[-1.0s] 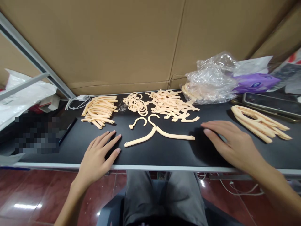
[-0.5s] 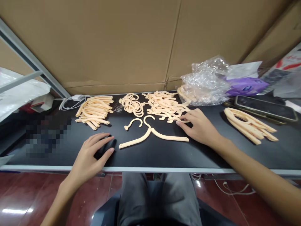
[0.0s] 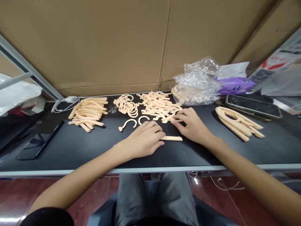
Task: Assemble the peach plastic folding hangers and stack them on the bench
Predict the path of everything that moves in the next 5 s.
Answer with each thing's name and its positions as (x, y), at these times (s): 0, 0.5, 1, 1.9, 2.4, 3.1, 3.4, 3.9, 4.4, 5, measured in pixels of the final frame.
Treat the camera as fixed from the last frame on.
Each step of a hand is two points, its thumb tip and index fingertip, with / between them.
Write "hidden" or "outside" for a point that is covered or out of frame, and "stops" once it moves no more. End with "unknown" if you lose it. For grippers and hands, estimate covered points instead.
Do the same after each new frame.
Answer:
peach folding hanger body with hook: (147, 130) (141, 127) (132, 131) (129, 131) (130, 130) (133, 130) (132, 130) (131, 130) (133, 133) (131, 133)
peach notched hanger arm extension: (174, 120) (171, 120) (172, 109) (174, 125) (173, 126) (173, 130) (172, 134) (171, 134) (172, 131) (173, 136)
left hand: (163, 142)/(163, 138) (158, 138)/(158, 139) (149, 136)/(162, 130) (156, 133)/(153, 134) (158, 134)/(155, 134) (162, 137)/(160, 139) (160, 137)/(159, 139) (160, 136)/(159, 139) (167, 143)/(165, 146) (162, 137)/(161, 141)
right hand: (173, 121)/(172, 121) (176, 122)/(172, 123) (173, 112)/(170, 113) (170, 127)/(170, 131) (168, 129)/(171, 133) (169, 133)/(170, 137) (170, 134)/(172, 139) (170, 133)/(173, 139) (169, 132)/(172, 136) (171, 135)/(174, 141)

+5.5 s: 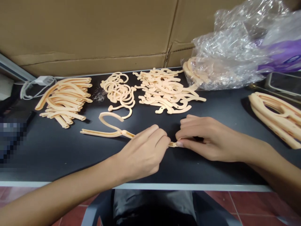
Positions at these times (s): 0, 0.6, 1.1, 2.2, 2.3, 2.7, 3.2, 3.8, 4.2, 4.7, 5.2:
peach notched hanger arm extension: (179, 144) (177, 145) (176, 144) (178, 134) (177, 134) (183, 136) (187, 139) stops
left hand: (162, 144)/(164, 150) (162, 145)/(165, 150) (167, 143)/(164, 150) (164, 140)/(165, 140) (163, 139)/(164, 137) (164, 139)/(162, 137) (111, 136)/(111, 125) (84, 159)/(81, 145) (83, 164)/(79, 147) stops
right hand: (179, 142)/(186, 151) (177, 143)/(182, 149) (179, 145)/(182, 153) (177, 137)/(178, 137) (176, 137)/(177, 137) (178, 125)/(180, 129) (181, 115)/(179, 116) (208, 132)/(203, 127) (211, 151)/(207, 141) (169, 107)/(170, 112) (164, 105)/(169, 110)

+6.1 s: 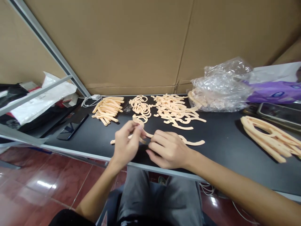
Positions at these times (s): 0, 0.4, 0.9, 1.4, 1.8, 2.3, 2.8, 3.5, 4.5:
peach folding hanger body with hook: (146, 133) (149, 131) (154, 140) (153, 149) (162, 144) (160, 143) (180, 138) (184, 137) (184, 136)
peach notched hanger arm extension: (191, 143) (199, 140) (199, 140) (198, 139) (211, 143) (209, 144) (211, 145) (211, 138) (211, 134)
peach notched hanger arm extension: (136, 130) (125, 120) (140, 124) (141, 123) (138, 122) (139, 126) (138, 130) (141, 133) (144, 133)
left hand: (141, 126)/(142, 130) (127, 122)/(126, 123) (140, 124)/(142, 127) (140, 125)/(141, 126) (137, 122)/(138, 125) (137, 126)/(140, 126) (138, 130)/(140, 131) (139, 132)/(139, 135) (141, 133)/(142, 134)
right hand: (149, 148)/(153, 150) (151, 137)/(157, 140) (149, 139)/(146, 138) (148, 149)/(148, 150) (157, 141)/(156, 144) (142, 139)/(144, 137) (151, 133)/(149, 136) (151, 133)/(150, 134) (148, 134)/(147, 138)

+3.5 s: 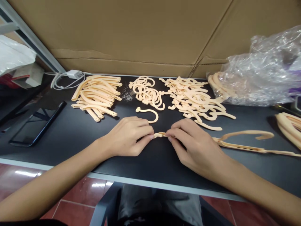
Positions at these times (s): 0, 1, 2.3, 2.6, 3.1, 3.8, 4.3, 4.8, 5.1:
peach folding hanger body with hook: (217, 141) (216, 138) (212, 133) (214, 134) (216, 132) (211, 130) stops
peach notched hanger arm extension: (284, 153) (277, 144) (262, 137) (267, 139) (257, 131) (248, 125) (245, 124) (245, 121) (242, 118)
peach notched hanger arm extension: (154, 135) (157, 134) (157, 134) (157, 132) (158, 137) (159, 138) (157, 139) (158, 145) (157, 145)
left hand: (153, 135)/(150, 138) (156, 136)/(154, 135) (153, 135)/(151, 135) (151, 132)/(150, 134) (148, 135)/(154, 138) (152, 140)/(153, 142) (152, 140)/(152, 144) (152, 144)/(151, 147) (151, 144)/(152, 147)
right hand: (171, 136)/(167, 137) (167, 138)/(164, 143) (167, 137)/(165, 141) (167, 136)/(165, 141) (167, 139)/(166, 144) (166, 138)/(164, 142) (168, 140)/(165, 143) (167, 142)/(165, 146) (168, 144)/(166, 149)

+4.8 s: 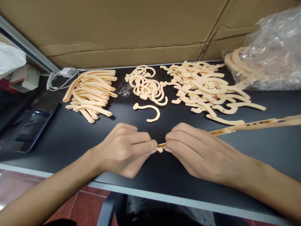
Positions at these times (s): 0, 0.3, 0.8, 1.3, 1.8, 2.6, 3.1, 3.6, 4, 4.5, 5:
peach folding hanger body with hook: (230, 129) (229, 130) (230, 128) (225, 130) (222, 132) (228, 134) (227, 133) (231, 135) (225, 136) stops
peach notched hanger arm extension: (294, 118) (290, 115) (274, 107) (254, 106) hidden hidden hidden hidden hidden hidden hidden
left hand: (151, 148)/(151, 152) (150, 149)/(152, 152) (146, 150)/(152, 156) (145, 150)/(143, 160) (144, 145)/(144, 155) (148, 150)/(149, 153) (152, 154)/(157, 141) (151, 158)/(158, 143) (154, 158)/(156, 147) (149, 152)/(148, 159) (149, 149)/(148, 156)
right hand: (170, 146)/(168, 150) (171, 150)/(169, 154) (175, 157)/(172, 163) (177, 159)/(171, 166) (169, 153)/(170, 161) (171, 147)/(171, 155) (172, 147)/(170, 152) (174, 153)/(172, 160) (171, 150)/(168, 156) (170, 150)/(165, 153) (170, 149)/(166, 149)

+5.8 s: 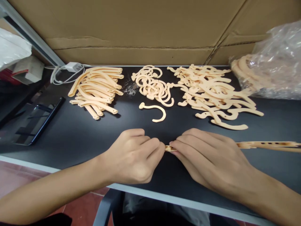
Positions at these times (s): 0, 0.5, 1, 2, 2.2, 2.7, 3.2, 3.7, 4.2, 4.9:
peach folding hanger body with hook: (245, 145) (245, 146) (250, 140) (198, 140) (198, 148) (193, 170) (184, 171) (185, 172) (186, 173) (186, 177)
peach notched hanger arm extension: hidden hidden outside (288, 180) (285, 183) (277, 185) (283, 170) (282, 174) (221, 170) (217, 169)
peach notched hanger arm extension: (167, 148) (167, 149) (162, 143) (124, 156) (125, 164) (117, 145) (145, 151) (139, 168) (139, 168) (140, 159)
left hand: (155, 149)/(154, 154) (160, 151)/(156, 155) (160, 145)/(161, 145) (131, 156)/(134, 153) (130, 164)/(135, 160) (124, 162)/(135, 159) (140, 176)/(134, 165) (137, 173)/(147, 170) (137, 172)/(147, 171) (136, 169)/(147, 157)
right hand: (175, 149)/(175, 153) (176, 151)/(176, 157) (177, 146)/(177, 148) (283, 183)/(274, 166) (285, 187)/(269, 165) (290, 188)/(263, 169) (259, 193)/(270, 176) (263, 200)/(270, 182) (254, 194)/(260, 191) (249, 194)/(237, 173)

